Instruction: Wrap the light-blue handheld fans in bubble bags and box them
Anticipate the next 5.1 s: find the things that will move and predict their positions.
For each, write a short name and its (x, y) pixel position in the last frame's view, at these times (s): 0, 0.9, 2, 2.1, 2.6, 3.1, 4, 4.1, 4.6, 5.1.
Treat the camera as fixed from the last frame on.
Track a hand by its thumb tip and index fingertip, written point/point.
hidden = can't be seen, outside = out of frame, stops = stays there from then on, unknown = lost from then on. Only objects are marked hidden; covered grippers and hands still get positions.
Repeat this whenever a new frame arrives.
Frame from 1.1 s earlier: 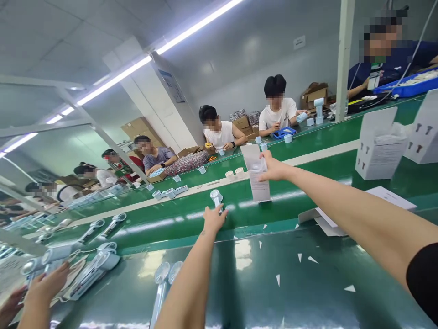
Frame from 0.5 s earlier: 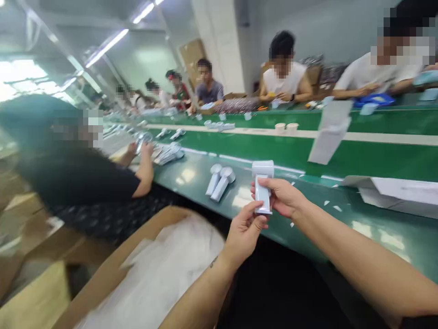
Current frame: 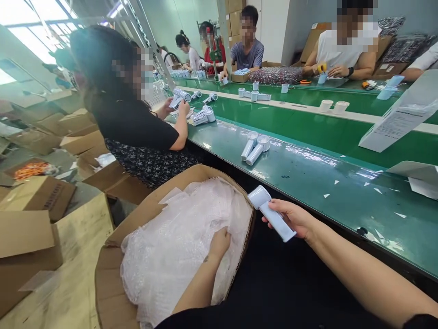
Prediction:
light-blue handheld fan: (271, 213) (261, 229) (291, 234) (290, 238) (293, 227) (305, 230) (312, 245) (315, 248) (363, 229) (357, 160)
white product box: (417, 178) (417, 178) (417, 178) (417, 178) (417, 178) (417, 178) (417, 178) (417, 178) (417, 178) outside
clear bubble bag: (229, 219) (227, 210) (248, 204) (254, 198) (263, 194) (278, 195) (300, 218) (294, 224) (361, 227) (350, 157)
left hand: (229, 234)/(232, 237) (220, 201)/(224, 206) (256, 204)/(252, 202) (264, 207)/(258, 205) (263, 212)/(263, 213) (278, 218)/(277, 219) (303, 238)/(303, 243) (311, 246)/(309, 249) (362, 237)/(346, 209) (341, 138)/(333, 135)
right hand: (267, 206)/(264, 204) (258, 216)/(251, 224) (288, 225)/(269, 214) (292, 230)/(267, 214) (294, 219)/(280, 209) (304, 221)/(301, 213) (306, 231)/(310, 235) (310, 243)/(316, 250) (380, 222)/(383, 234) outside

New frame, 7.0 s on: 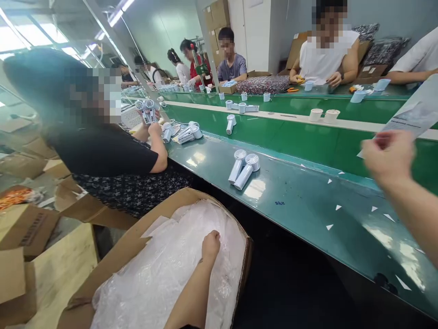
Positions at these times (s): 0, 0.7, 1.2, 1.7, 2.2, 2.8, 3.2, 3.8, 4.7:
light-blue handheld fan: (247, 170) (274, 193) (261, 279) (266, 284) (263, 279) (270, 283) (274, 303) (262, 288) (302, 290)
white product box: (411, 117) outside stops
clear bubble bag: (219, 233) (214, 246) (232, 252) (230, 233) (236, 251) (233, 242) (237, 258) (246, 236) (271, 275)
left hand: (218, 236)/(220, 234) (212, 245)/(210, 256) (235, 268)/(237, 267) (232, 272)/(237, 263) (247, 281)/(249, 276) (250, 274)/(255, 263) (267, 291)/(271, 290) (243, 280)/(244, 272) (294, 297)/(291, 294)
right hand: (360, 138)/(374, 131) (267, 197)/(276, 185) (263, 284)/(248, 263) (262, 289)/(249, 259) (258, 272)/(258, 245) (260, 272)/(266, 259) (263, 299)/(260, 259) (264, 285)/(264, 269) (310, 279)/(311, 286)

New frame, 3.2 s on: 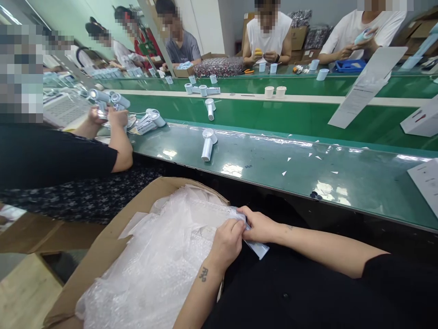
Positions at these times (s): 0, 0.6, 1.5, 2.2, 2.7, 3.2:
light-blue handheld fan: (250, 237) (241, 229) (260, 214) (306, 225) (292, 172) (278, 115)
white product box: hidden hidden hidden outside (429, 168) hidden
clear bubble bag: (218, 216) (222, 198) (243, 213) (355, 231) (341, 169) (324, 96)
left hand: (243, 227)/(246, 227) (225, 228)/(225, 223) (258, 218)/(257, 218) (345, 218)/(336, 214) unknown
right hand: (242, 236)/(237, 213) (240, 225)/(240, 217) (269, 208)/(271, 212) (436, 205)/(424, 201) outside/(434, 195) unknown

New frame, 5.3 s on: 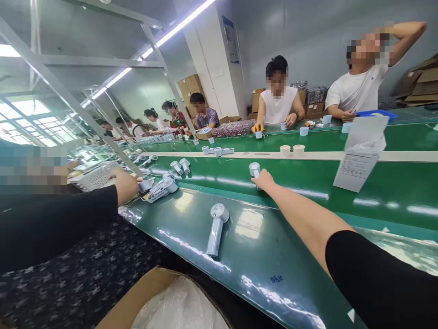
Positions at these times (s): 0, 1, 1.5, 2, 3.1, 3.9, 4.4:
light-blue handheld fan: (255, 172) outside outside outside outside outside outside
right hand: (252, 174)/(257, 173) outside outside outside unknown

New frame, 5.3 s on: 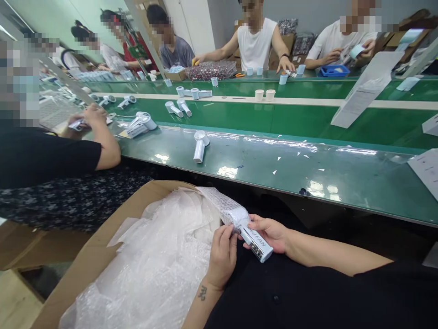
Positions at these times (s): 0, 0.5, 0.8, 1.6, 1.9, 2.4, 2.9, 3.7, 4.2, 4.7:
light-blue handheld fan: (249, 234) (249, 226) (258, 237) (272, 232) (276, 232) (282, 229) (290, 232) (368, 199) (359, 141) (346, 59)
white product box: hidden hidden hidden hidden hidden hidden hidden hidden outside (396, 122)
clear bubble bag: (222, 205) (221, 213) (232, 209) (243, 214) (255, 223) (269, 214) (279, 218) (366, 196) (355, 139) (340, 56)
left hand: (233, 237)/(235, 227) (234, 236)/(238, 234) (247, 233)/(243, 225) (258, 240)/(261, 244) (269, 246)/(271, 252) (274, 219)/(270, 225) (286, 236)/(281, 231) (373, 195)/(342, 168) unknown
right hand: (246, 226)/(244, 217) (249, 219)/(244, 220) (252, 232)/(253, 216) (263, 212)/(265, 215) (278, 224)/(279, 231) (280, 217)/(281, 224) (300, 226)/(299, 231) (371, 183)/(373, 193) unknown

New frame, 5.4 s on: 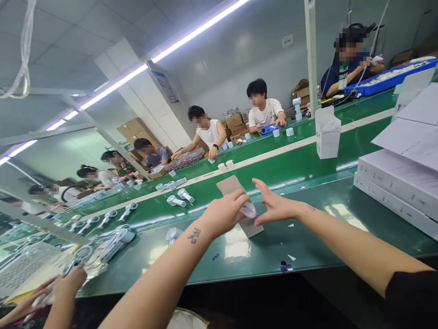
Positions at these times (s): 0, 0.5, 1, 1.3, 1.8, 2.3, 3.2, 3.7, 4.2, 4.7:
light-blue handheld fan: (185, 196) (185, 196) (188, 192) (204, 206) outside outside outside outside outside outside
white product box: (243, 208) (230, 166) (235, 156) (191, 247) stops
clear bubble bag: (247, 211) (244, 163) (250, 154) hidden hidden hidden hidden hidden hidden hidden
left hand: (241, 210)/(247, 204) (201, 220)/(202, 221) (200, 191)/(200, 193) (197, 211)/(201, 210) outside outside outside outside outside outside
right hand: (256, 222)/(248, 185) (248, 177)/(244, 162) (254, 167)/(254, 154) (219, 192)/(220, 199) outside outside outside outside outside outside

